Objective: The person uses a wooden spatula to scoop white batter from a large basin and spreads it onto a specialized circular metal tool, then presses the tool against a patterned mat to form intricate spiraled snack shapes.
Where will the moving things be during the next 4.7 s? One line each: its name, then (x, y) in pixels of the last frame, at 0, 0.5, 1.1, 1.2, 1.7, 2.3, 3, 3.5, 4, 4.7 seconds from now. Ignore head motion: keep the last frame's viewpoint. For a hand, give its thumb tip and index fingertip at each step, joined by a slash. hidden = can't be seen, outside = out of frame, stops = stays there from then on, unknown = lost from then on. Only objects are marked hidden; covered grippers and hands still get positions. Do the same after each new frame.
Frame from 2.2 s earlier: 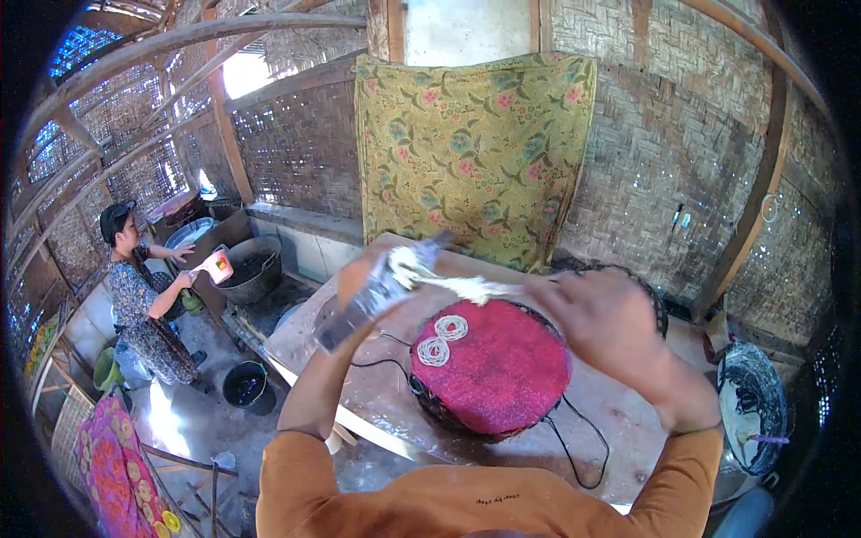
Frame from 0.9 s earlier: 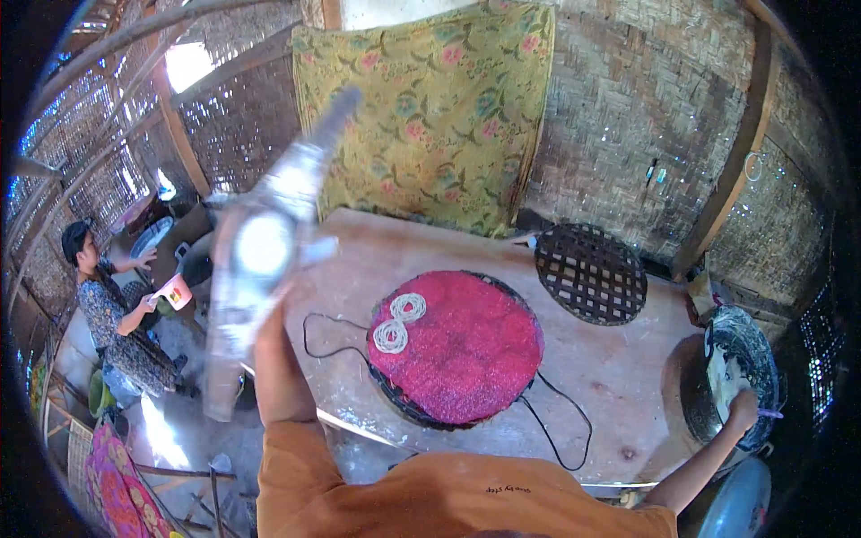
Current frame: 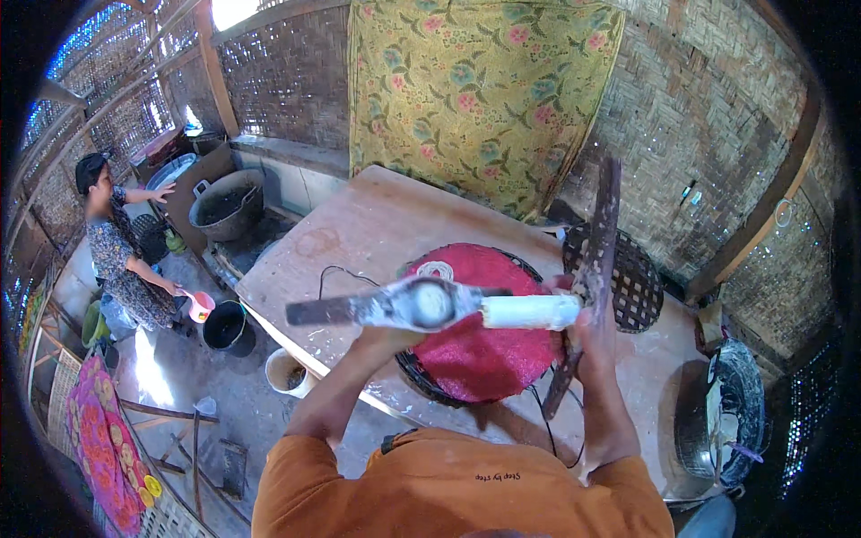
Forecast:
dough press barrel with brass tube and wooden handles: (428, 305) (466, 352) (492, 342) (493, 333) (462, 315) (457, 301) (452, 304) (470, 273) (474, 269) (459, 272)
white press plunger with wooden handle: (579, 309) (509, 313) (544, 302) (549, 301) (489, 277) (478, 267) (470, 281) (488, 252) (491, 247) (478, 257)
left hand: (448, 312)/(438, 282) (501, 383)/(505, 353) (392, 195)/(478, 159) (421, 177)/(486, 156) (388, 226)/(419, 213) (369, 212)/(389, 200) (378, 219)/(395, 218) (390, 204)/(413, 197) (383, 200)/(406, 193) (391, 190)/(409, 197)
right hand: (589, 311)/(575, 270) (497, 368)/(510, 269) (606, 366)/(500, 398) (614, 359)/(506, 389) (529, 294)/(498, 337) (533, 295)/(514, 315) (517, 312)/(507, 333) (528, 266)/(521, 297) (537, 266)/(537, 291) (521, 287)/(519, 307)

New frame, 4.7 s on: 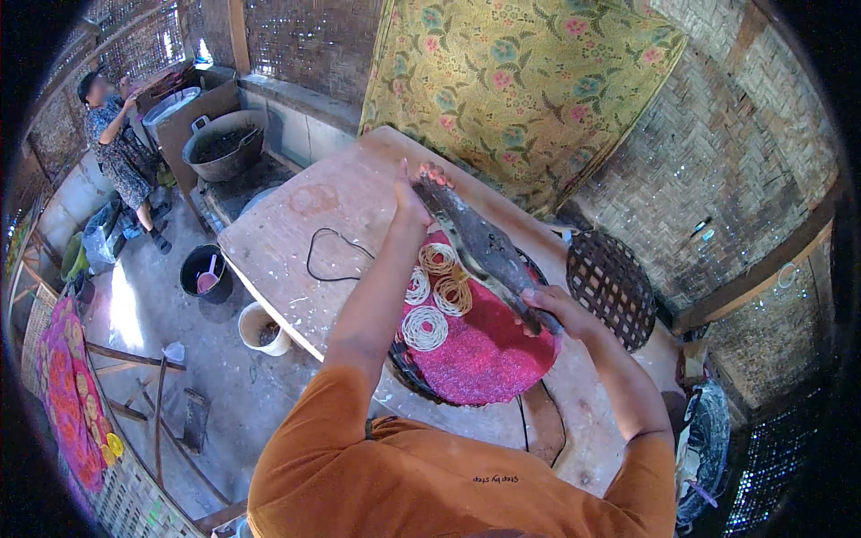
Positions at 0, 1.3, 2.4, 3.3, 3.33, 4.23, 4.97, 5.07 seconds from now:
dough press barrel with brass tube and wooden handles: (467, 262) (466, 338) (487, 304) (498, 308) (496, 305) (517, 414) (575, 331) (593, 318)
white press plunger with wooden handle: (490, 250) (495, 320) (511, 286) (516, 293) (513, 291) (508, 392) (743, 467) (753, 454)
left hand: (405, 157)/(425, 169) (384, 204)/(404, 221) (404, 189)/(426, 208) (412, 206)/(433, 223) (412, 203)/(432, 221) (496, 424)/(486, 427) (588, 360)/(589, 339) (617, 352)/(619, 336)
right hand: (532, 293)/(523, 312) (558, 359)/(546, 395) (558, 309)/(559, 351) (558, 314)/(567, 350) (555, 312)/(564, 348) (539, 325)/(528, 354) (775, 373)/(772, 362) (768, 408)/(767, 398)

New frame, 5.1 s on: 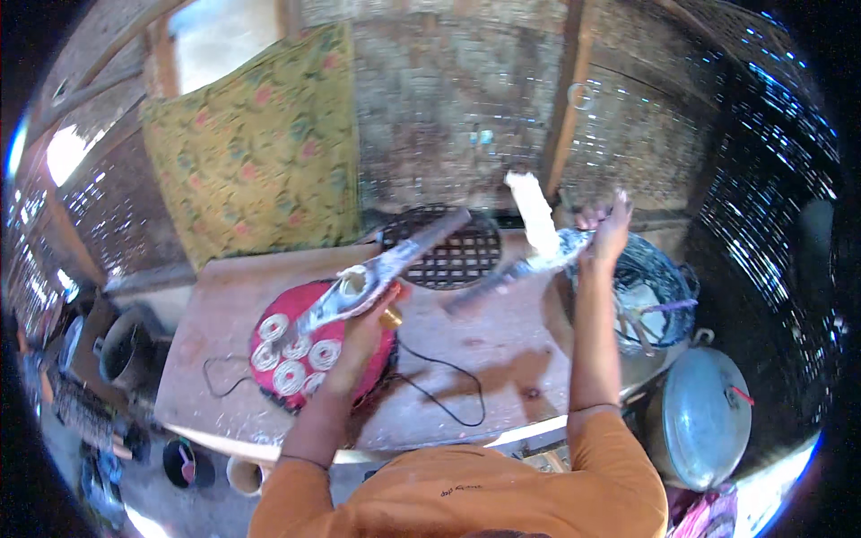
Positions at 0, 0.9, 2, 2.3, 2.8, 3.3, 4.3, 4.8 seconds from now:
dough press barrel with brass tube and wooden handles: (354, 285) (459, 263) (550, 260) (539, 255) (500, 209) (476, 213) (486, 197) (379, 242)
white press plunger with wooden handle: (548, 249) (511, 241) (511, 241) (511, 241) (511, 241) (511, 241) (511, 241) (488, 320)
batter-coated wooden spatula: (635, 327) (627, 279) (621, 283) (591, 266) (606, 227) (592, 241) (620, 289) (633, 325)
left hand: (395, 291)/(395, 278) (488, 278)/(482, 260) (555, 260)/(546, 240) (541, 268)/(539, 238) (520, 224)/(510, 203) (496, 233)/(490, 212) (496, 208)/(487, 184) (393, 247)/(395, 240)
right hand: (615, 195)/(607, 191) (645, 285)/(633, 279) (658, 291)/(647, 294) (614, 283)/(601, 260) (646, 255)/(635, 230) (627, 277)/(617, 251) (630, 310)/(624, 297) (506, 297)/(453, 312)

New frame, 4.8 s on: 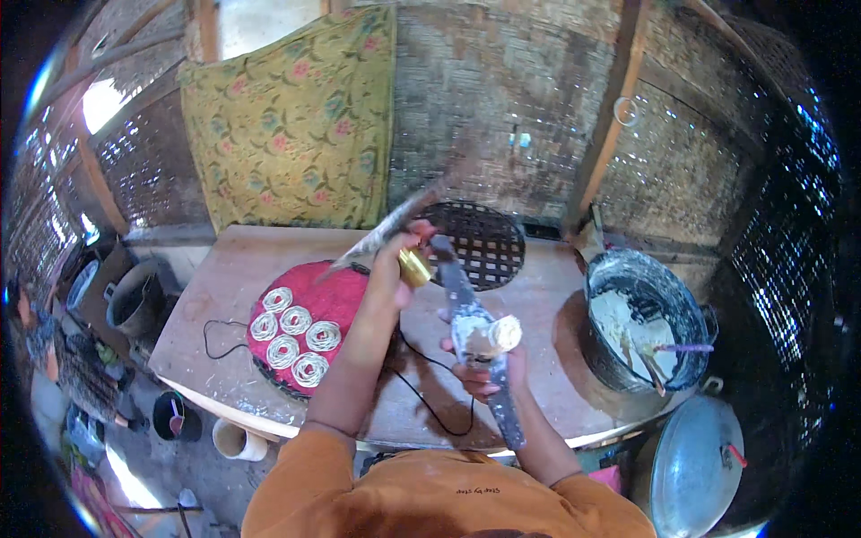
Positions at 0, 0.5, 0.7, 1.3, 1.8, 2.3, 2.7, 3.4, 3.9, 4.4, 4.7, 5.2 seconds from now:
dough press barrel with brass tube and wooden handles: (397, 231) (349, 340) (351, 357) (318, 336) (368, 329) (340, 317) (337, 317) (356, 300) (361, 286) (361, 292) (368, 293) (331, 280)
white press plunger with wooden handle: (482, 336) (298, 277) (230, 284) (246, 286) (308, 286) (264, 281) (263, 286) (294, 270) (295, 253) (295, 257) (308, 262) (281, 251)
left hand: (410, 238)/(414, 232) (371, 359)/(369, 334) (373, 382)/(380, 357) (234, 199)/(302, 176) (318, 247)/(340, 235) (281, 237)/(295, 227) (277, 237)/(291, 230) (293, 228)/(308, 225) (296, 227)/(310, 222) (296, 231)/(310, 228) (308, 235)/(322, 235) (272, 230)/(282, 228)
right hand: (518, 311)/(459, 316) (398, 337)/(420, 253) (359, 366)/(370, 272) (452, 335)/(365, 383) (408, 300)/(410, 350) (374, 291)/(394, 330) (376, 298)/(395, 333) (393, 274)/(408, 314) (390, 257)/(406, 298) (391, 267)/(409, 303) (391, 274)/(406, 306) (357, 254)/(371, 290)

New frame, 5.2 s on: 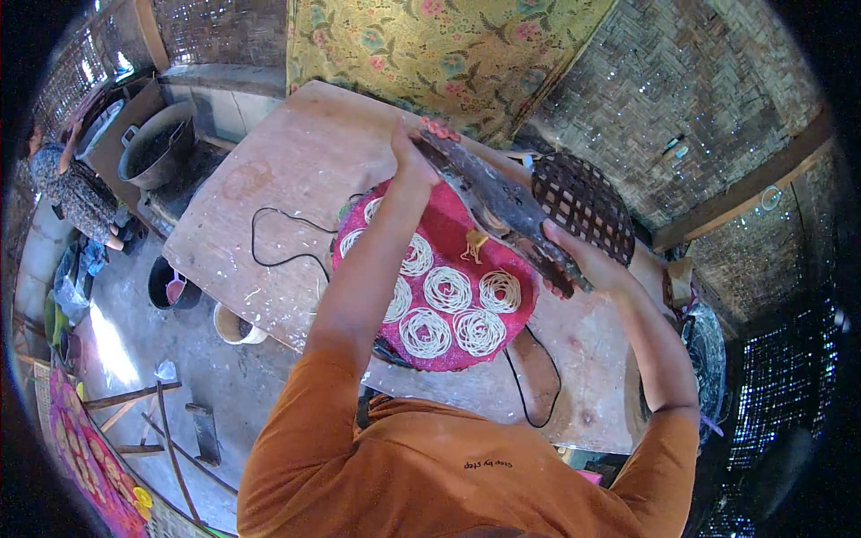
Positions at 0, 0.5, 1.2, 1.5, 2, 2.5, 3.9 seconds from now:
dough press barrel with brass tube and wooden handles: (488, 229) (490, 216) (467, 217) (514, 222) (530, 226) (524, 231) (252, 358)
white press plunger with wooden handle: (507, 207) (511, 198) (485, 205) (533, 207) (547, 214) (538, 219) (268, 364)
left hand: (402, 117)/(424, 122) (397, 108)/(419, 114) (390, 111)/(407, 122) (422, 114)/(444, 128) (443, 116)/(463, 131) (441, 120)/(458, 137) (97, 322)/(169, 366)
right hand: (552, 222)/(542, 267) (560, 213)/(556, 261) (532, 220)/(527, 263) (574, 217)/(569, 258) (590, 223)/(585, 264) (580, 233)/(578, 266) (480, 230)/(471, 225)

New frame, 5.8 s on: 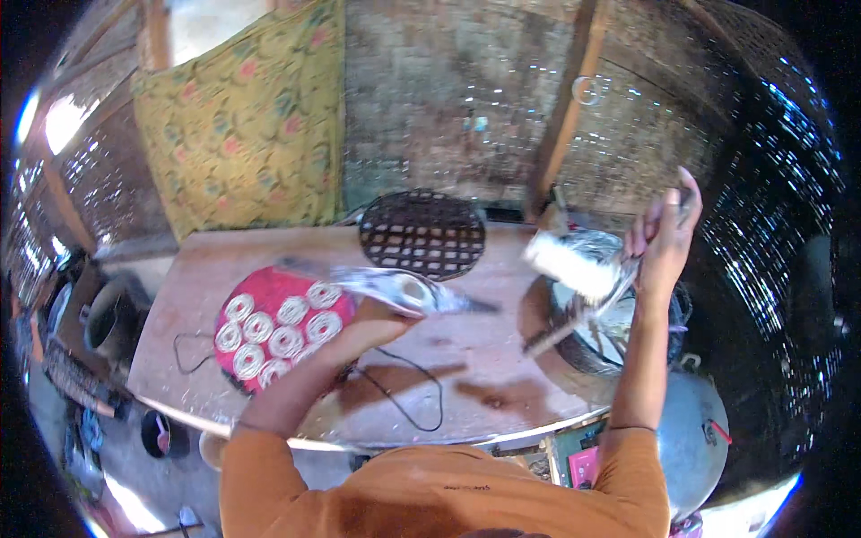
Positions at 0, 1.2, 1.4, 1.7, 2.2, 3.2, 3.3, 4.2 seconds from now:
dough press barrel with brass tube and wooden handles: (408, 291) (468, 263) (467, 271) (459, 278) (525, 235) (578, 226) (579, 223) (605, 253)
white press plunger with wooden handle: (599, 286) (520, 276) stops
batter-coated wooden spatula: hidden (629, 288) (609, 284) (596, 296) (639, 286) (657, 270) (663, 262) (646, 278)
left hand: (435, 308)/(442, 293) (474, 265)/(474, 255) (484, 274)/(477, 258) (477, 288)/(470, 268) (536, 251)/(536, 236) (590, 243)/(585, 215) (589, 239)/(583, 210) (611, 251)/(610, 233)
right hand: (666, 201)/(669, 183) (640, 295)/(647, 295) (627, 287)/(627, 287) (614, 303)/(609, 300) (677, 301)/(674, 297) (688, 305)/(684, 278) (699, 305)/(696, 276) (665, 307)/(660, 279)

